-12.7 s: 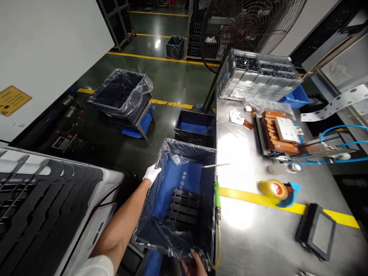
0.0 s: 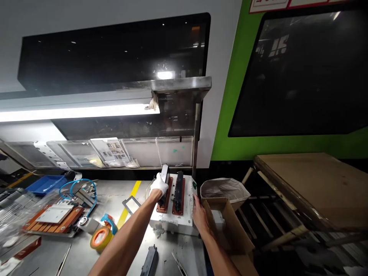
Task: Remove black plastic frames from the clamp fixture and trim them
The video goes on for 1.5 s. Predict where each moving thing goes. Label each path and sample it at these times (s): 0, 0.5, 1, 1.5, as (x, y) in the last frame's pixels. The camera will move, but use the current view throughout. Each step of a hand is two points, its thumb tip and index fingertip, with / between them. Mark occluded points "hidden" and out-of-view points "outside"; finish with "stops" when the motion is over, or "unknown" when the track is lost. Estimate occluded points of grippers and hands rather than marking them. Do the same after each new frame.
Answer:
black plastic frame: (163, 182) outside outside outside
black pen-shaped trimming knife: hidden (208, 254) (165, 264) (169, 268)
left hand: (168, 185)/(160, 174) outside/(138, 263) outside outside
right hand: (195, 207)/(195, 198) (212, 244)/(203, 247) (148, 264)/outside (148, 271)/outside

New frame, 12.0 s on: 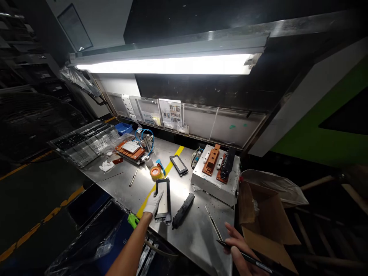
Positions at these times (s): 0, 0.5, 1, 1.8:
black plastic frame: (183, 210) (183, 210) (196, 224) (215, 255)
black pen-shaped trimming knife: (246, 257) hidden hidden (259, 229)

